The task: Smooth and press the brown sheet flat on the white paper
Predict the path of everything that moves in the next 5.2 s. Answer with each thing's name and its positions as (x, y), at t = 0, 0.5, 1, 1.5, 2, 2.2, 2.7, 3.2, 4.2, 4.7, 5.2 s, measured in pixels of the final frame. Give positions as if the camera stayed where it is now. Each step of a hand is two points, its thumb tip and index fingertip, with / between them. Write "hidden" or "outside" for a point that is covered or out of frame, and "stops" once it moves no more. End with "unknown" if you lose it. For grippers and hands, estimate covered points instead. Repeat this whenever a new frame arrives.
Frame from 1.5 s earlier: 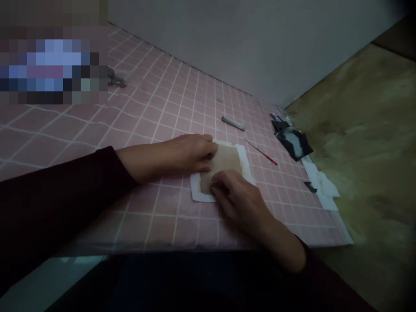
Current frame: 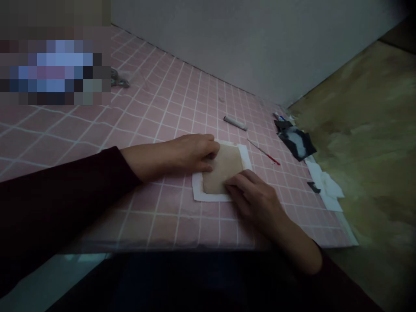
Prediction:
right hand: (231, 188)/(227, 191) (222, 189)/(214, 190) (224, 188)/(221, 192) (231, 183)/(226, 186) (232, 184)/(230, 187) (222, 189)/(217, 193) (231, 183)/(231, 187) (228, 181)/(225, 185) (220, 183)/(215, 189) (228, 180)/(226, 183) (229, 179)/(226, 182)

